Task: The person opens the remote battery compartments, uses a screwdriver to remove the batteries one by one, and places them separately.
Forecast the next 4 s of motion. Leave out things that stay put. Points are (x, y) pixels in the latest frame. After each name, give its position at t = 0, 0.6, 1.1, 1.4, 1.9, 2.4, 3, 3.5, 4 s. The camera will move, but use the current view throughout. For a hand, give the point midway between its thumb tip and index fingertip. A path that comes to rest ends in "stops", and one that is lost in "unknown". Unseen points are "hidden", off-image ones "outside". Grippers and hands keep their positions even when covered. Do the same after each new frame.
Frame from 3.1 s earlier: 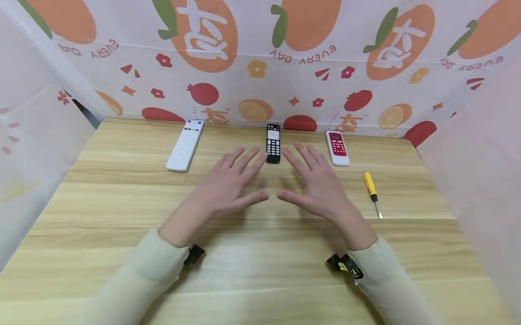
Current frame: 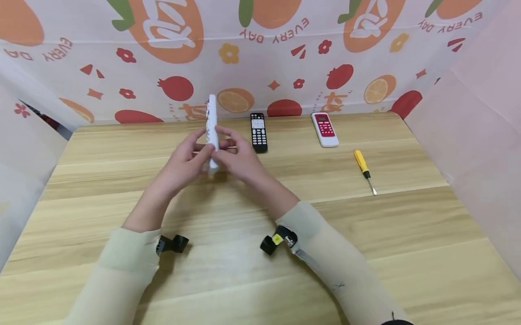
long white remote: (212, 132) (252, 115) (260, 127) (262, 138) (256, 158) (253, 168) (254, 175) stops
white battery cover: hidden hidden (286, 137) (286, 140) (281, 154) (278, 166) (275, 171) (277, 170) (282, 155)
left hand: (196, 134) (235, 120) (236, 145) (235, 142) (248, 166) (246, 176) (249, 182) stops
right hand: (199, 139) (252, 128) (261, 132) (261, 137) (257, 151) (252, 163) (252, 169) (251, 165) (261, 157)

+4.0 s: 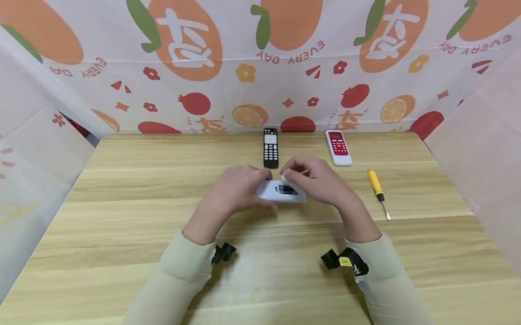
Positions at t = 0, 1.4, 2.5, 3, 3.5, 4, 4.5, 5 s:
long white remote: (264, 190) (269, 202) stops
white battery cover: (288, 176) (327, 192) (322, 192) stops
yellow screwdriver: (379, 192) (379, 192) (367, 192) (315, 180) (285, 175) (286, 173) (277, 193) (280, 185)
left hand: (259, 196) (259, 207) stops
right hand: (272, 172) (309, 187) (342, 176) (298, 156) (277, 158) (276, 160) (271, 196) (274, 188)

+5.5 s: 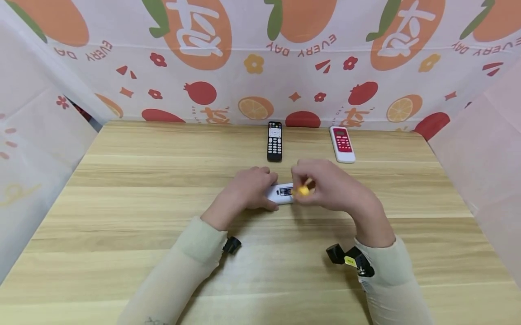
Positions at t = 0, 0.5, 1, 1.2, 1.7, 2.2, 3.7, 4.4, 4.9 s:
yellow screwdriver: (300, 191) (289, 192) (299, 190) (300, 191) (300, 182) (303, 170) (294, 172) (287, 169) (290, 167)
small black battery: (286, 190) (286, 190) (286, 190) (285, 188) (286, 186) (286, 187) (284, 185) (271, 165) (271, 165)
right hand: (281, 191) (273, 196) (282, 194) (283, 194) (285, 183) (287, 170) (277, 169) (273, 172) (276, 162)

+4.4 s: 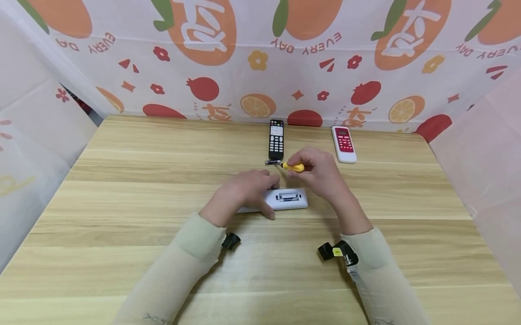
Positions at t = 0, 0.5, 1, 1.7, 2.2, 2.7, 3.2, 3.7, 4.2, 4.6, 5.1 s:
yellow screwdriver: (289, 167) (292, 165) (300, 167) (298, 173) (295, 178) (295, 183) (297, 181) (299, 178) (298, 174) (299, 174) (304, 171)
small black battery: (288, 199) (288, 199) (288, 199) (288, 199) (288, 199) (286, 193) (285, 190) (286, 183) (283, 180) (284, 165) (284, 165)
right hand: (274, 170) (278, 160) (285, 155) (279, 160) (275, 175) (275, 187) (276, 186) (278, 182) (277, 178) (280, 175) (285, 166)

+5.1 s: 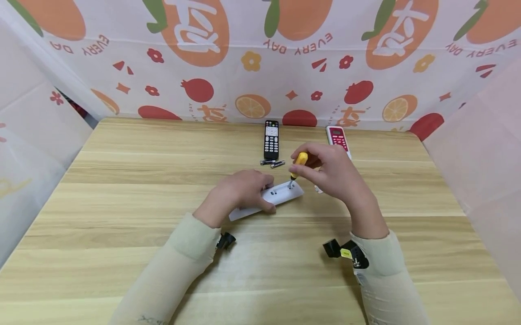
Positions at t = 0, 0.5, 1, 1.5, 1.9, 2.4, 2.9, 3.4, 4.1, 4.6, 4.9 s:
long white remote: (266, 199) (261, 196) (225, 159) (218, 144) (213, 147) (210, 147) stops
yellow screwdriver: (297, 170) (311, 167) (328, 166) (328, 166) (329, 167) (327, 168) (335, 163) (352, 171) (361, 179) stops
left hand: (259, 203) (247, 198) (216, 163) (207, 150) (202, 153) (198, 154) (238, 146) (272, 141) (269, 149) (266, 142) (261, 137)
right hand: (279, 165) (293, 146) (301, 142) (300, 141) (301, 142) (299, 144) (307, 144) (331, 152) (345, 161) stops

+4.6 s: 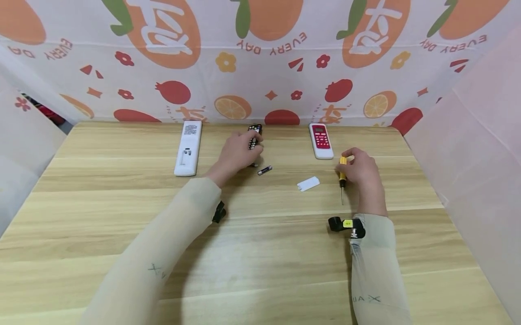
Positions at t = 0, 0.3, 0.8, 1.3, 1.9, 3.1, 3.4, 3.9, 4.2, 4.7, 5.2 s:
black remote: (254, 142) (248, 138) (241, 149) (244, 153) (239, 155) (245, 178) (245, 179) (245, 180) (245, 181) (243, 181) (245, 188)
black battery cover: hidden hidden (239, 165) (245, 173) (256, 172) (268, 174) (269, 175) (266, 175) (267, 175) (273, 172) (281, 169)
left hand: (247, 143) (240, 138) (224, 141) (229, 144) (231, 143) (241, 177) (242, 179) (242, 180) (241, 181) (240, 181) (237, 187)
right hand: (328, 161) (328, 161) (328, 161) (310, 150) (234, 162) (242, 175) (245, 175) (243, 179) (243, 173) (246, 169) (249, 170)

